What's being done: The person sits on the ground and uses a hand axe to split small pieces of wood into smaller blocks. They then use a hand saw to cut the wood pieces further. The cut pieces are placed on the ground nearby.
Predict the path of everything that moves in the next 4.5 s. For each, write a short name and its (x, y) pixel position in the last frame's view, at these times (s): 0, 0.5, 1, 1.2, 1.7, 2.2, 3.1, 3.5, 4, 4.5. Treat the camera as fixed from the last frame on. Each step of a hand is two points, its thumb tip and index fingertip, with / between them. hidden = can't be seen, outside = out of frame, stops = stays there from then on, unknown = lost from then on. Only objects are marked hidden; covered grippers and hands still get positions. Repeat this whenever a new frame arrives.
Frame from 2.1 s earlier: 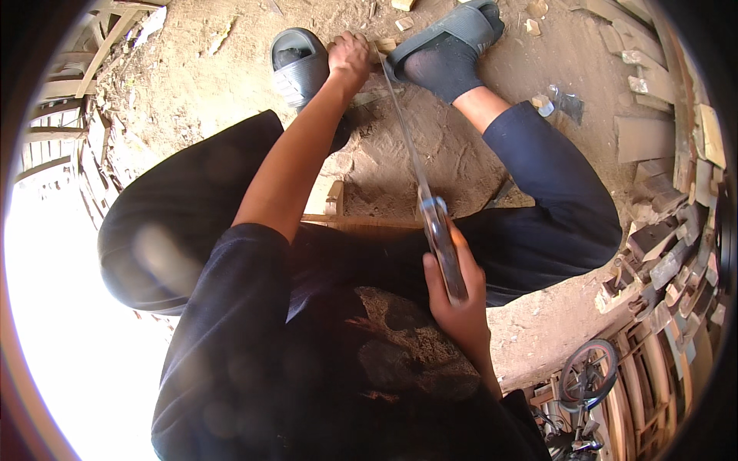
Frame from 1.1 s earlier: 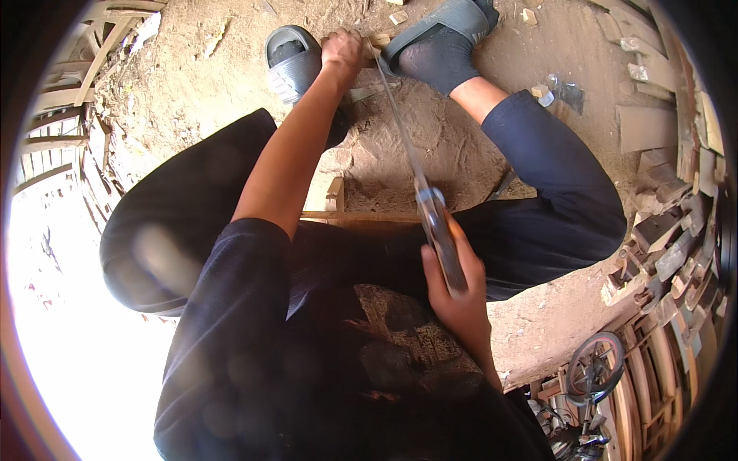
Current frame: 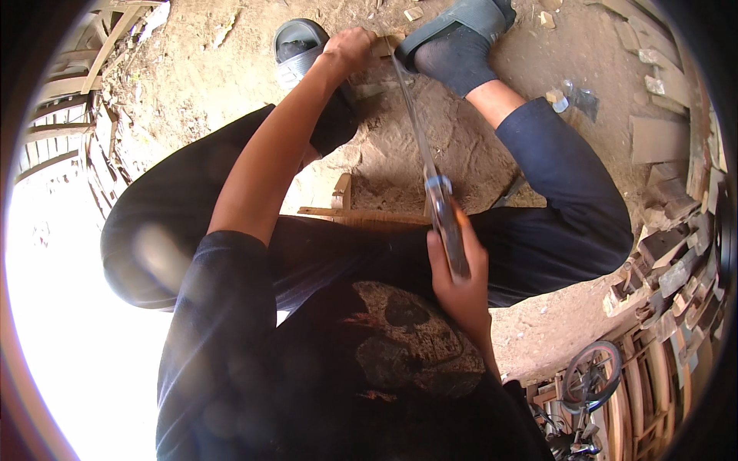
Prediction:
hand saw with blue tie on handle: (429, 164) (433, 187) (428, 149) (427, 173) (421, 169) (427, 180) (419, 153) (422, 169) (409, 112) (415, 125)
left hand: (376, 61)/(367, 47) (366, 64)/(358, 41) (369, 58)/(365, 39) (365, 55)/(363, 39) (365, 56)/(364, 37) (359, 57)/(357, 40) (370, 52)/(369, 33) stops
right hand: (432, 239)/(447, 203) (434, 258)/(446, 227) (433, 231)/(440, 205) (434, 241)/(441, 211) (421, 245)/(437, 203) (431, 255)/(442, 216) (421, 231)/(438, 189) (429, 235)/(437, 202) (420, 175)/(423, 143) (421, 182)/(423, 151)

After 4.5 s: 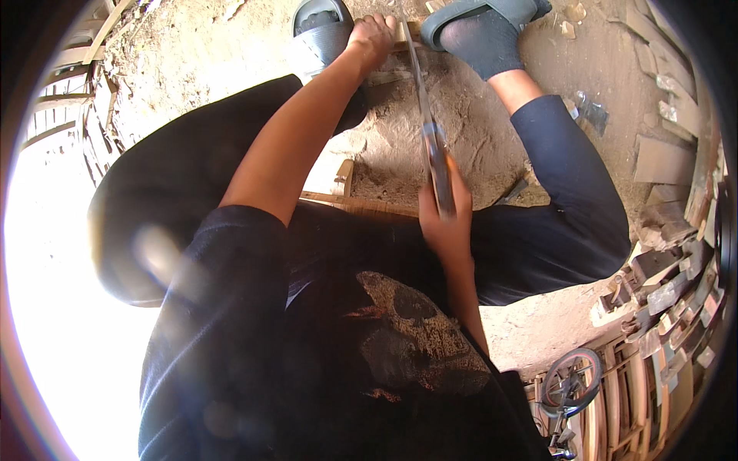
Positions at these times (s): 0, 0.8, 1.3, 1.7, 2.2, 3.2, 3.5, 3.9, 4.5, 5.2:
hand saw with blue tie on handle: (428, 119) (422, 93) (422, 72) (417, 80) (417, 37) (416, 36) (419, 58) (404, 46) (411, 81) (416, 96)
right hand: (429, 177)/(434, 146) (424, 150)/(431, 121) (416, 128)/(429, 97) (417, 116)/(424, 94) (418, 89)/(422, 59) (415, 82)/(415, 64) (418, 109)/(425, 78) (403, 99)/(414, 68) (407, 120)/(419, 85) (409, 141)/(419, 111)

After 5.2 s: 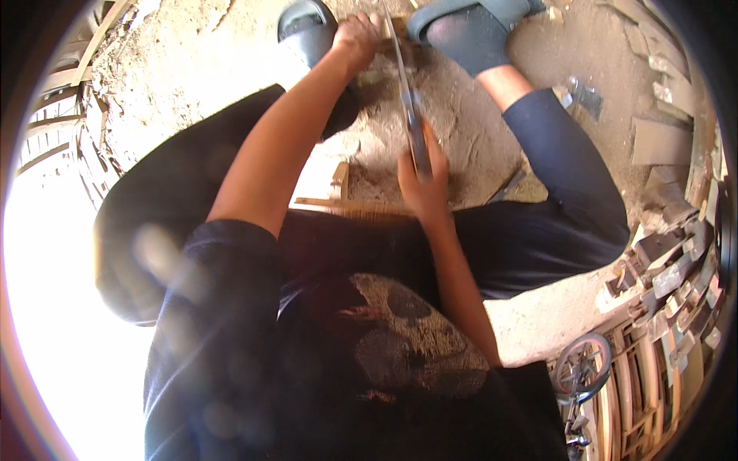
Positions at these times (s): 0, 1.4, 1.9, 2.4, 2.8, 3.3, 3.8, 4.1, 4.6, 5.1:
hand saw with blue tie on handle: (407, 95) (429, 165) (426, 136) (431, 181) (429, 173) (427, 149) (443, 122) (441, 133) (440, 158) (435, 166)
left hand: (363, 49)/(363, 24) (367, 41)/(368, 23) (367, 44)/(366, 21) (360, 41)/(358, 23) (362, 41)/(360, 24) (371, 43)/(362, 21) (377, 43)/(363, 23) (386, 38)/(371, 15) (385, 41)/(371, 27) (390, 34)/(376, 25)
right hand: (403, 140)/(412, 110) (433, 236)/(446, 196) (432, 212)/(446, 175) (431, 266)/(447, 222) (434, 247)/(447, 207) (430, 229)/(441, 189) (449, 194)/(464, 162) (451, 218)/(467, 181) (447, 250)/(464, 207) (441, 259)/(464, 208)

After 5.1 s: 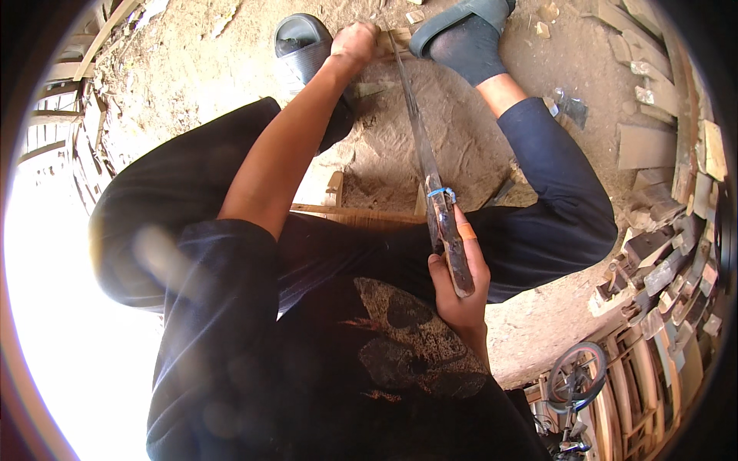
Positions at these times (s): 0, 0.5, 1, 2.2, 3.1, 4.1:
hand saw with blue tie on handle: (429, 167) (431, 164) (445, 195) (429, 161) (429, 151) (432, 156)
right hand: (437, 257)/(458, 206) (445, 253)/(459, 206) (453, 266)/(468, 218) (433, 244)/(452, 196) (431, 229)/(449, 182) (439, 231)/(450, 189)

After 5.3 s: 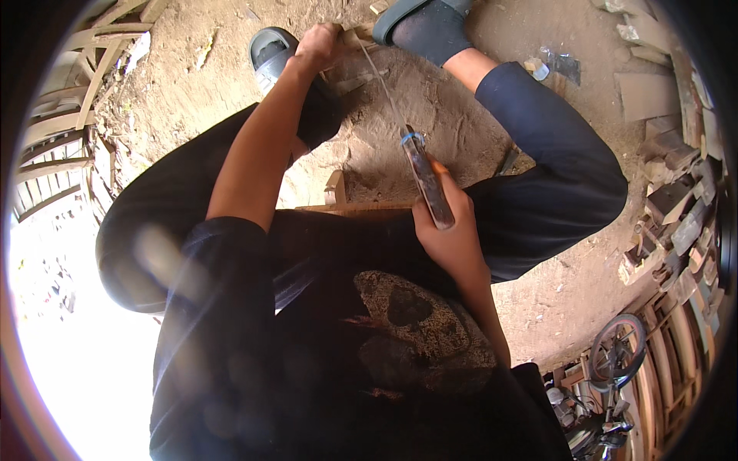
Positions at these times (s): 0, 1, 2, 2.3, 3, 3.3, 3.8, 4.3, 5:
hand saw with blue tie on handle: (404, 127) (402, 124) (408, 128) (399, 111) (393, 103) (391, 99) (414, 149) (402, 121) (391, 113)
right hand: (427, 211)/(426, 172) (419, 209)/(425, 164) (433, 205)/(434, 159) (432, 199)/(434, 156) (418, 174)/(420, 132) (421, 181)/(421, 136) (434, 228)/(442, 173) (422, 189)/(425, 145) (420, 188)/(421, 142)

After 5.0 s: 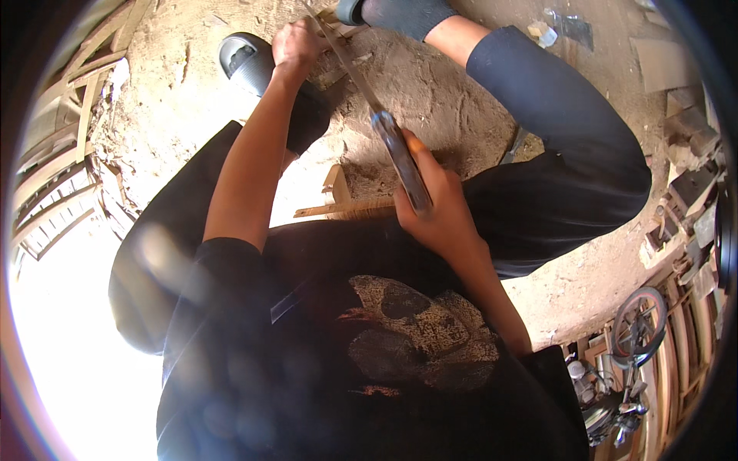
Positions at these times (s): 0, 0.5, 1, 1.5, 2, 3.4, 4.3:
hand saw with blue tie on handle: (376, 109) (398, 136) (372, 87) (383, 106) (371, 79) (353, 55) (352, 53)
left hand: (336, 41)/(309, 32) (335, 42)/(312, 32) (338, 35)/(313, 32) (340, 42)/(316, 33) (318, 32)/(319, 35) (334, 39)/(318, 34) (335, 45)/(309, 36)
right hand: (416, 189)/(413, 137) (424, 209)/(425, 160) (408, 156)/(406, 114) (412, 172)/(410, 126) (404, 139)/(398, 104) (384, 117)/(383, 80) (377, 128)/(380, 82)

